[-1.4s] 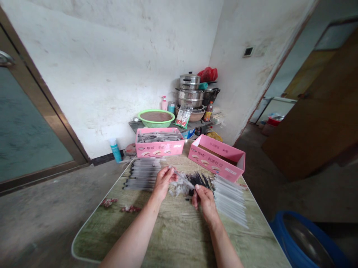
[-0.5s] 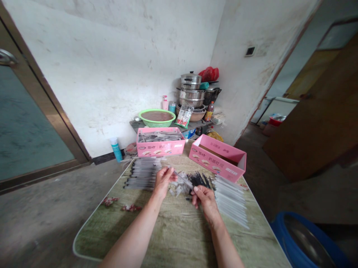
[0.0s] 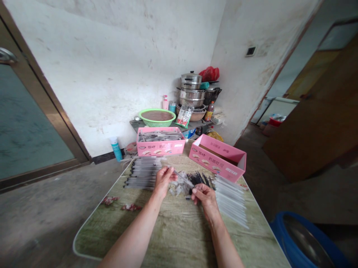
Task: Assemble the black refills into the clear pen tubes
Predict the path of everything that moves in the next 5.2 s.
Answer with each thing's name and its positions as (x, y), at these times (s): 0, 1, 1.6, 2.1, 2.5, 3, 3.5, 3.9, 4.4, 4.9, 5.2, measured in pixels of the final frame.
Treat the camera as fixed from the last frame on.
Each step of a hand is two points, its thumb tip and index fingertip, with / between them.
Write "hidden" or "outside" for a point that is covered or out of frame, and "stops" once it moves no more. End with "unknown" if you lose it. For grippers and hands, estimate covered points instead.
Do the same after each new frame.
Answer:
bunch of clear pen tubes: (182, 179) (182, 179) (176, 175) (171, 173) (162, 167) (185, 179) (189, 188) stops
bunch of black refills: hidden hidden (193, 185) (192, 184) (211, 187) hidden hidden hidden hidden hidden hidden
left hand: (174, 168)/(174, 170) (174, 167)/(173, 170) (172, 167)/(172, 169) (170, 166)/(171, 167) (164, 164)/(164, 165) (178, 171)/(180, 171) (183, 175)/(187, 179) (181, 171)/(182, 177) stops
right hand: (194, 188)/(194, 191) (195, 188)/(195, 194) (196, 186)/(193, 188) (200, 185)/(197, 192) (212, 186)/(211, 190) (200, 184)/(194, 193) (192, 190)/(187, 197) (188, 189)/(187, 198) (187, 189)/(186, 196) (188, 188)/(186, 198) (188, 187)/(184, 195)

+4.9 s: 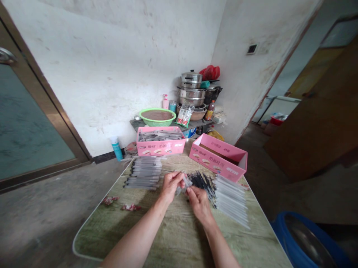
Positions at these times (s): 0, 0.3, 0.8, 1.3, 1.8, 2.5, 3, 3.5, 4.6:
bunch of clear pen tubes: (189, 188) (188, 186) (188, 186) (188, 186) (213, 183) (224, 188) hidden hidden hidden
bunch of clear pen tubes: hidden hidden hidden hidden hidden hidden hidden (148, 181) (179, 176)
left hand: (185, 173)/(187, 177) (183, 173)/(185, 176) (183, 172)/(184, 176) (181, 170)/(182, 174) (181, 175)/(183, 171) (178, 177)/(184, 173) (161, 176)/(164, 174) (158, 176)/(161, 176) (173, 166)/(173, 164)
right hand: (188, 188)/(187, 198) (188, 186)/(184, 195) (187, 188)/(185, 193) (187, 189)/(186, 195) (213, 183)/(212, 179) (226, 184)/(226, 179) (219, 184)/(218, 180) (219, 184)/(218, 180) (194, 187)/(188, 195)

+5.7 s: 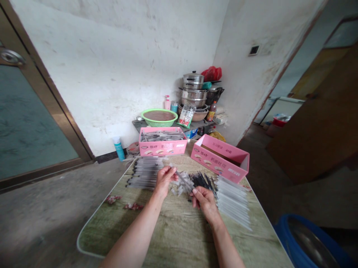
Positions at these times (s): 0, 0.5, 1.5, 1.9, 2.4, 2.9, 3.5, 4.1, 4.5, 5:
bunch of clear pen tubes: (182, 178) (182, 178) (182, 178) (182, 178) (179, 176) (166, 169) (165, 168) (189, 181) (192, 186) (192, 192)
bunch of black refills: hidden hidden hidden hidden (190, 186) (212, 187) (198, 187) hidden hidden hidden
left hand: (177, 168)/(176, 171) (177, 168)/(176, 170) (177, 168)/(176, 170) (177, 168)/(176, 170) (173, 166)/(172, 168) (170, 165)/(169, 168) (168, 164)/(167, 166) (183, 174)/(184, 173) stops
right hand: (194, 189)/(191, 197) (192, 191)/(192, 197) (194, 188)/(192, 195) (193, 189)/(192, 195) (195, 188)/(195, 196) (214, 186)/(213, 189) (203, 189)/(201, 189) (203, 185)/(194, 193) (196, 191)/(192, 199) (194, 189)/(188, 198)

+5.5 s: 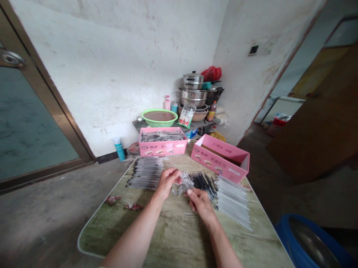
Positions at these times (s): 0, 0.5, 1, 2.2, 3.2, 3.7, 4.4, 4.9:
bunch of clear pen tubes: (189, 189) (189, 187) (190, 188) (190, 188) (234, 190) (226, 189) hidden hidden
bunch of clear pen tubes: hidden hidden hidden hidden hidden hidden (148, 173) (161, 166)
left hand: (182, 172)/(182, 175) (182, 171)/(181, 174) (183, 172)/(183, 175) (183, 173)/(184, 175) (186, 182)/(191, 178) (183, 180)/(188, 175) (156, 169)/(159, 165) (170, 165)/(169, 163)
right hand: (189, 189)/(186, 200) (188, 189)/(187, 195) (189, 189)/(187, 200) (191, 186)/(183, 194) (233, 185)/(232, 182) (226, 185)/(225, 181) (219, 186)/(218, 182) (204, 187)/(202, 181)

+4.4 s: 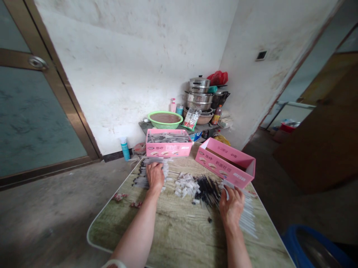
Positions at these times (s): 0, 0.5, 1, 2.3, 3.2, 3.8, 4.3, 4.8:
bunch of clear pen tubes: (154, 173) (168, 167) (188, 178) (189, 180) (189, 181) (189, 180) (185, 179) (176, 173)
bunch of black refills: hidden hidden hidden hidden hidden hidden (196, 189) (204, 192)
left hand: (162, 170)/(165, 166) (176, 166)/(175, 164) (183, 170)/(182, 170) (184, 171)/(182, 173) (183, 171)/(181, 173) (184, 172)/(181, 172) (182, 170)/(180, 171) (178, 168)/(175, 170)
right hand: (224, 190)/(223, 186) (209, 190)/(207, 184) (203, 188)/(197, 195) (201, 190)/(199, 197) (202, 189)/(199, 195) (200, 189)/(200, 196) (201, 190)/(202, 196) (203, 193)/(204, 195)

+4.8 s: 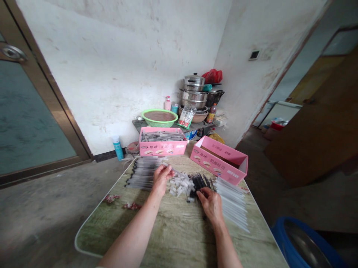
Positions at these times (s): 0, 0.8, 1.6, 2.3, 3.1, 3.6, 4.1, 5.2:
bunch of clear pen tubes: (170, 172) (161, 165) (192, 193) (189, 190) (190, 195) (191, 192) (203, 187) (231, 195)
bunch of black refills: (198, 190) (213, 189) hidden hidden hidden hidden hidden hidden
left hand: (172, 167)/(170, 169) (165, 163)/(162, 165) (185, 177)/(188, 176) (184, 174)/(182, 178) (184, 175)/(184, 178) (186, 176)/(187, 180) (183, 174)/(184, 177) (177, 176)/(178, 174)
right hand: (197, 191)/(198, 193) (215, 187)/(213, 192) (194, 192)/(188, 200) (189, 191)/(187, 201) (191, 189)/(184, 198) (191, 191)/(187, 202) (201, 187)/(200, 186) (231, 192)/(229, 188)

